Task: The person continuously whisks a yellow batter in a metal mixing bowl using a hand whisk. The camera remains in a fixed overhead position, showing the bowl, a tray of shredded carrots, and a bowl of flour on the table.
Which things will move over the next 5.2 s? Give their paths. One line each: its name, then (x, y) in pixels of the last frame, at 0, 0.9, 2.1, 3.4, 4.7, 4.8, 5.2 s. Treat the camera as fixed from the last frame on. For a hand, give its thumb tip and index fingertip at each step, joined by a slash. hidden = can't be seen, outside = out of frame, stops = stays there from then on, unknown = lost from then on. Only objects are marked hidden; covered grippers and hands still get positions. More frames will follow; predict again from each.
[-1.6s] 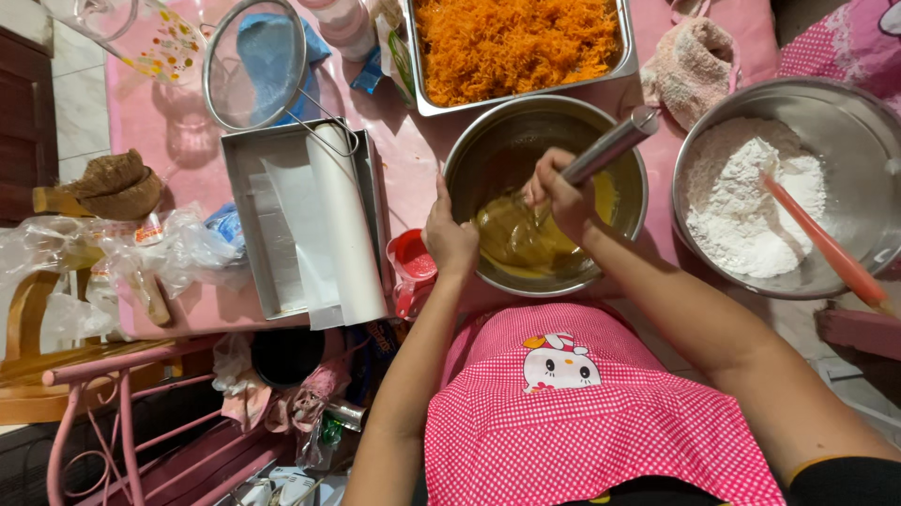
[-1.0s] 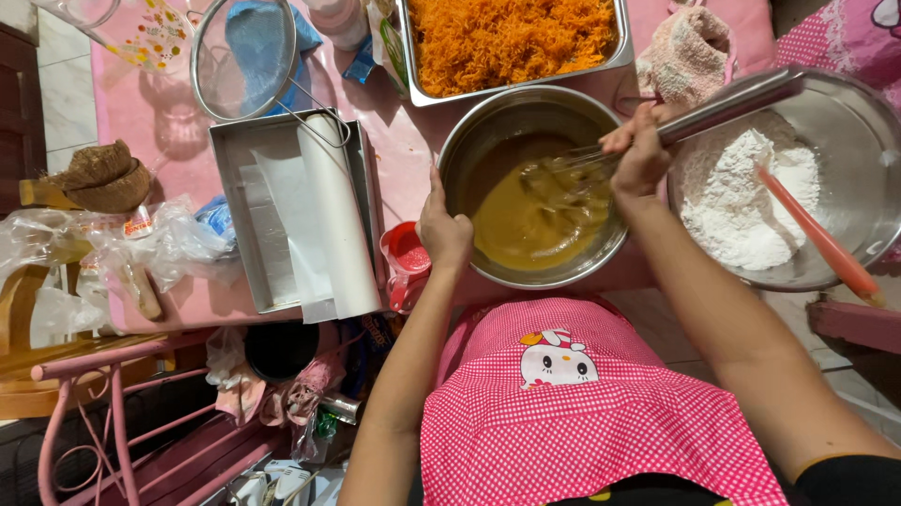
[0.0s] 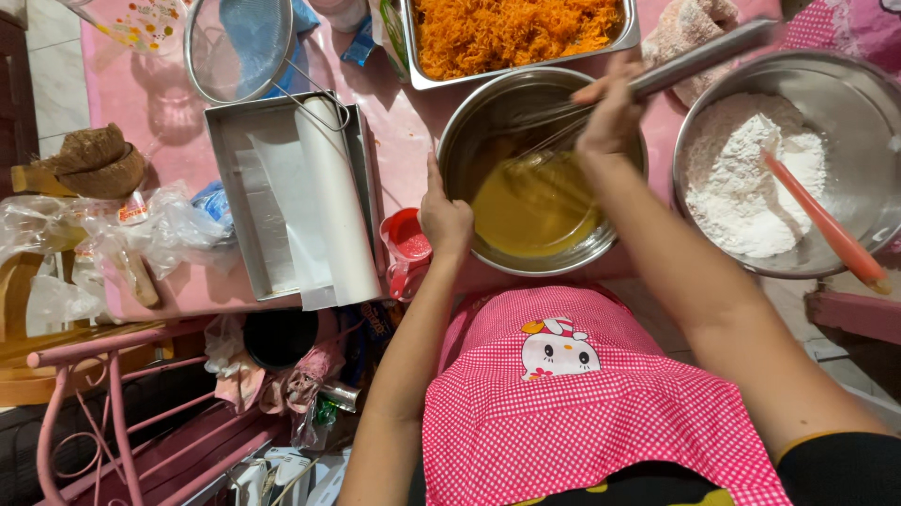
metal hand whisk: (622, 96) (609, 91) (580, 148) (598, 145) (652, 121) (647, 130) (554, 139)
right hand: (627, 54)/(618, 73) (600, 55)/(594, 77) (548, 131)/(556, 154) (564, 136)/(571, 156) (640, 89)/(640, 113) (632, 100)/(631, 123) (532, 109)/(539, 132)

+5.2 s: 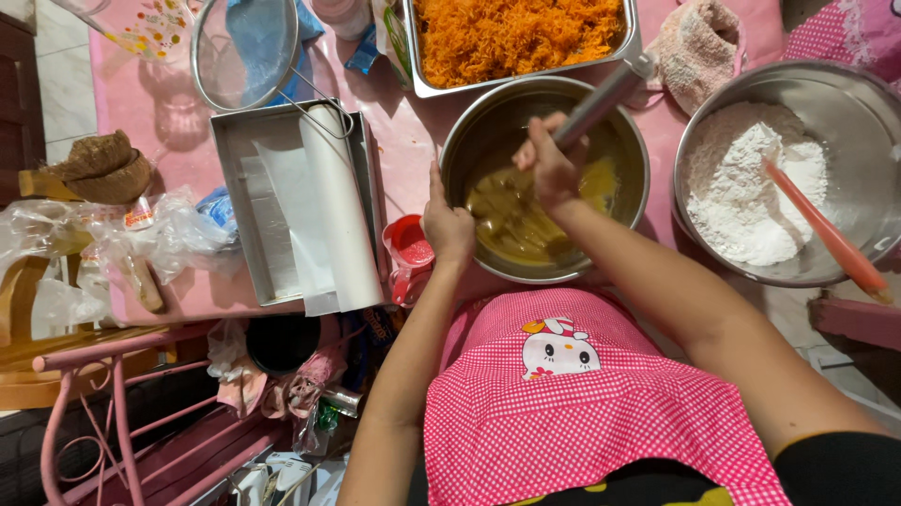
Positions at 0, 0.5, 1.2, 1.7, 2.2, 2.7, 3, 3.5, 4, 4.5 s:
metal hand whisk: (555, 146) (605, 123) (499, 153) (623, 126) (578, 170) (599, 85) (661, 154) (683, 122) (711, 115) (572, 95)
right hand: (532, 117)/(540, 140) (578, 94)/(598, 120) (461, 129)/(474, 146) (599, 90)/(605, 117) (561, 144)/(563, 156) (588, 39)/(599, 42) (648, 124)/(653, 143) (694, 73)/(689, 103) (712, 72)/(710, 96) (567, 58)/(560, 85)

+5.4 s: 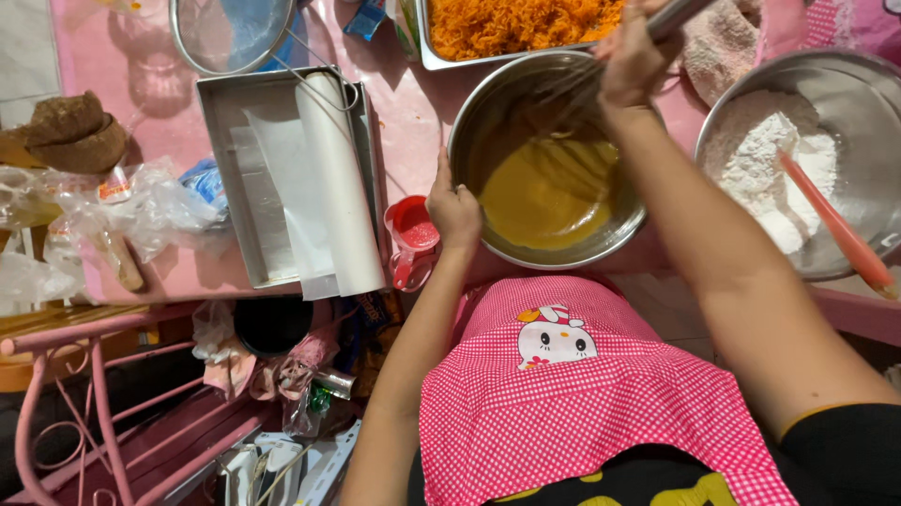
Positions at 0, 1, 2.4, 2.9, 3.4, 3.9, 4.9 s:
metal hand whisk: (631, 49) (562, 127) (663, 114) (621, 176) (560, 152) (572, 215) (564, 87)
left hand: (458, 193)/(440, 146) (449, 167)/(442, 147) (456, 177)/(450, 157) stops
right hand: outside/(640, 6) (532, 98)/(546, 116) (640, 73)/(650, 91) (603, 142)/(606, 165) (547, 111)/(547, 135) (530, 223)/(552, 233) (564, 48)/(561, 56)

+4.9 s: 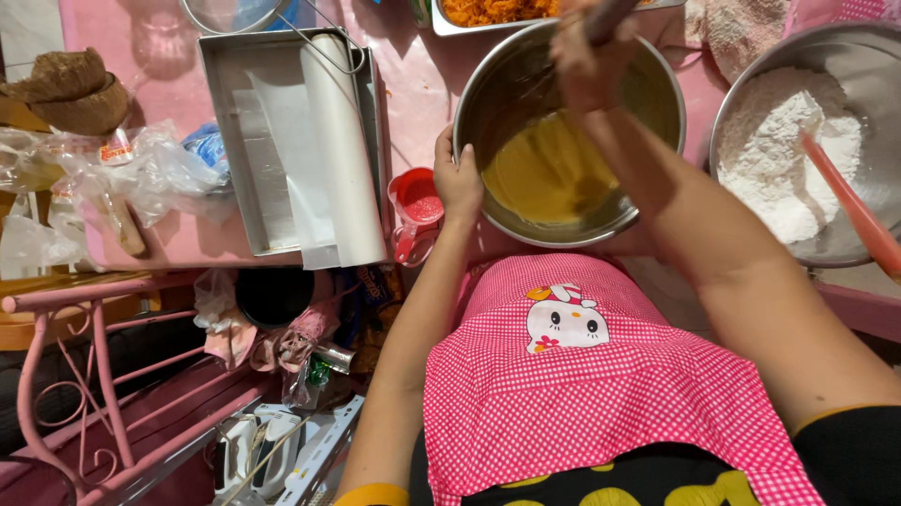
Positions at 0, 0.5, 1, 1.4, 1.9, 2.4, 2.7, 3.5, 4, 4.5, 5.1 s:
metal hand whisk: (584, 56) (650, 148) (616, 58) (643, 148) (616, 71) (602, 134) (664, 77) (745, 82) (625, 99) (701, 60) (610, 106)
right hand: (586, 13)/(583, 22) (628, 114)/(632, 132) (643, 19)/(626, 11) (615, 114)/(618, 136) (594, 31)/(611, 52) (586, 105)/(588, 127) (656, 40)/(656, 58) (779, 24)/(760, 51) (616, 59)/(615, 84) (694, 15)/(688, 43) (577, 84)/(593, 103)

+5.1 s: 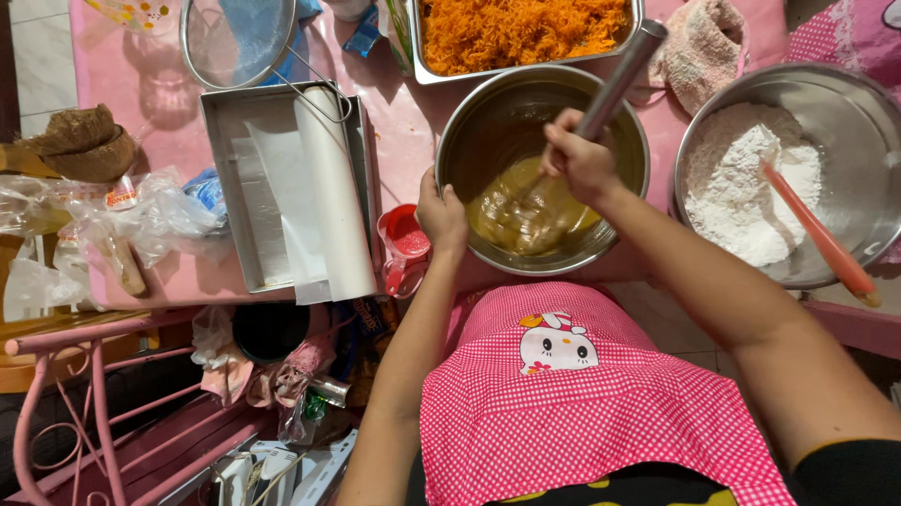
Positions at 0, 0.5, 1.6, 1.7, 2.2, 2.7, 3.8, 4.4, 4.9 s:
metal hand whisk: (577, 143) (633, 81) (657, 87) (634, 97) (592, 140) (596, 122) (708, 123) (586, 145) (658, 111)
right hand: (546, 125)/(562, 141) (625, 41)/(621, 65) (649, 51)/(642, 73) (635, 56)/(626, 71) (564, 120)/(576, 133) (591, 86)/(585, 107) (698, 77)/(700, 102) (574, 111)/(569, 135) (651, 78)/(647, 95)

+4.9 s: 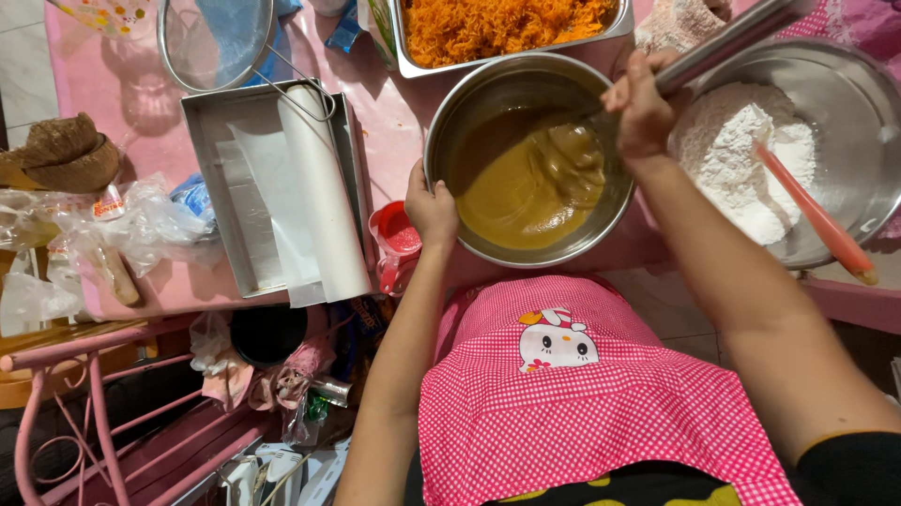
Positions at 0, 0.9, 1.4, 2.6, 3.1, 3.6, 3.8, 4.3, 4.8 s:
metal hand whisk: (648, 93) (635, 117) (568, 133) (610, 152) (600, 117) (654, 156) (667, 161) stops
left hand: (440, 181)/(425, 152) (444, 192)/(419, 143) (443, 195)/(419, 140) (445, 193)/(421, 139) (445, 193)/(422, 138) (449, 190)/(432, 136) (449, 188)/(428, 136) (452, 184)/(429, 134) (457, 187)/(428, 134)
right hand: (639, 60)/(636, 78) (611, 89)/(615, 117) (548, 106)/(551, 132) (575, 145)/(583, 163) (596, 78)/(589, 99) (637, 132)/(636, 145) (657, 130)/(653, 146) (662, 121)/(660, 136) (659, 122)/(657, 140)

